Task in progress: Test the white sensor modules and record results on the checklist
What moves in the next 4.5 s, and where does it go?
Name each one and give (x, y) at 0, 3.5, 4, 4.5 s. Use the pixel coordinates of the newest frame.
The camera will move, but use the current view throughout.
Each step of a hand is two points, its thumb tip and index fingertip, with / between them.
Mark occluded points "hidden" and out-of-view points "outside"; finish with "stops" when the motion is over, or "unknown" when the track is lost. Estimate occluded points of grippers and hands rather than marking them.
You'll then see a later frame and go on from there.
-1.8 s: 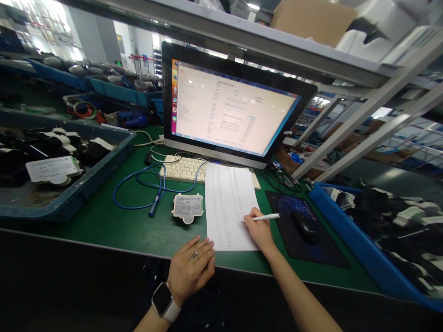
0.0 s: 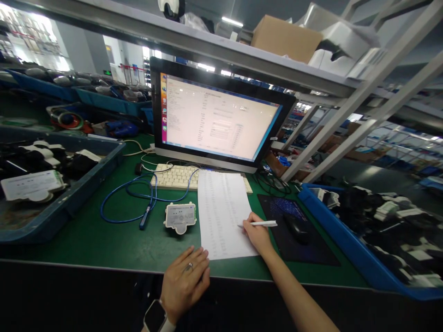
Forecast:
white and black sensor module: hidden (421, 219) (429, 220) (298, 197)
right hand: (245, 222)/(249, 229) (419, 223)/(434, 219) (417, 217)/(437, 216) (318, 178)/(306, 180)

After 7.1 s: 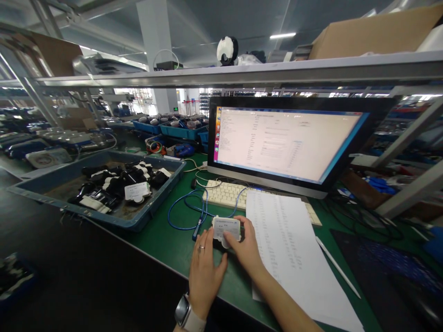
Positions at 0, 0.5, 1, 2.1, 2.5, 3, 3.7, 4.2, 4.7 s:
left hand: (219, 252)/(212, 230) (219, 252)/(212, 230) (219, 252)/(212, 229) (220, 251)/(213, 228) (220, 252)/(213, 229) (220, 252)/(213, 229) (220, 252)/(213, 228) (219, 252)/(213, 229) (198, 231)/(197, 223)
right hand: (228, 233)/(234, 220) (228, 233)/(234, 220) (228, 233)/(234, 220) (228, 233)/(234, 221) (228, 233)/(234, 220) (228, 233)/(234, 221) (228, 233)/(234, 220) (228, 232)/(234, 220) (235, 226)/(234, 220)

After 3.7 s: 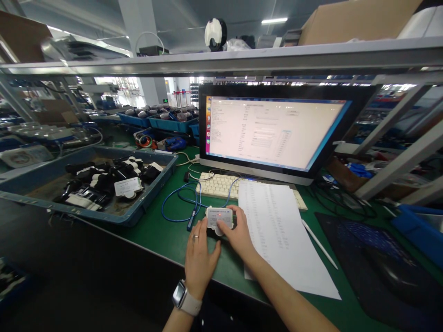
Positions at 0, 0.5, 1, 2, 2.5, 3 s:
blue cable with probe: (192, 218) (192, 218) (193, 216) (210, 206) (211, 209) (209, 212)
black computer mouse: (386, 267) (386, 267) (386, 267) (386, 267) (386, 267) (363, 241)
left hand: (214, 239)/(206, 218) (214, 240)/(207, 219) (192, 221)/(191, 215) (210, 215)/(209, 204) (209, 217)/(211, 208) (210, 221)/(211, 210)
right hand: (221, 221)/(227, 209) (221, 220)/(227, 209) (227, 214)/(226, 209) (227, 214)/(226, 208) (226, 215)/(226, 208) (352, 238)/(355, 226)

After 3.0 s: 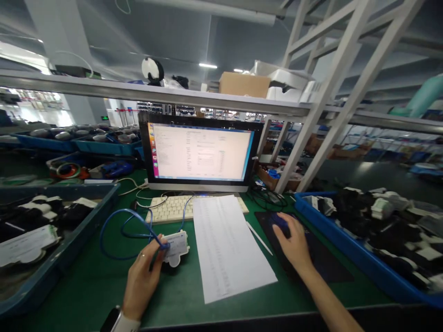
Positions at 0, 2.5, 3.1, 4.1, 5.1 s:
white pen: (259, 238) (259, 238) (256, 237) (257, 251) (258, 251)
blue cable with probe: (161, 244) (164, 245) (128, 270) (139, 268) (139, 268)
black computer mouse: (282, 228) (295, 239) (298, 244) stops
left hand: (163, 255)/(163, 242) (161, 254)/(165, 242) (130, 272)/(130, 259) (207, 307)/(215, 300) (207, 307)/(214, 301)
right hand: (274, 229)/(275, 219) (290, 240)/(287, 227) (266, 247)/(259, 238) (243, 251)/(249, 260) (244, 252)/(250, 260)

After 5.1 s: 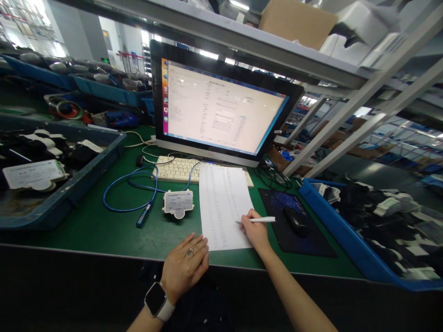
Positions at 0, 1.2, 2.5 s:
right hand: (243, 218)/(247, 225) (245, 208)/(245, 211) (246, 217)/(251, 223)

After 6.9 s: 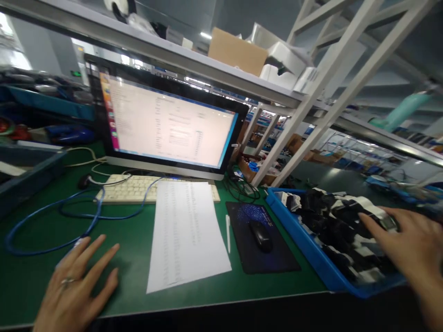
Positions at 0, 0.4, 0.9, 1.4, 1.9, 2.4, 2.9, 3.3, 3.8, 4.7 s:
white and black sensor module: (383, 221) (139, 224) (122, 237) stops
right hand: (365, 217)/(369, 207) (157, 229)/(152, 217) (145, 239)/(135, 223) (126, 235)/(131, 223) stops

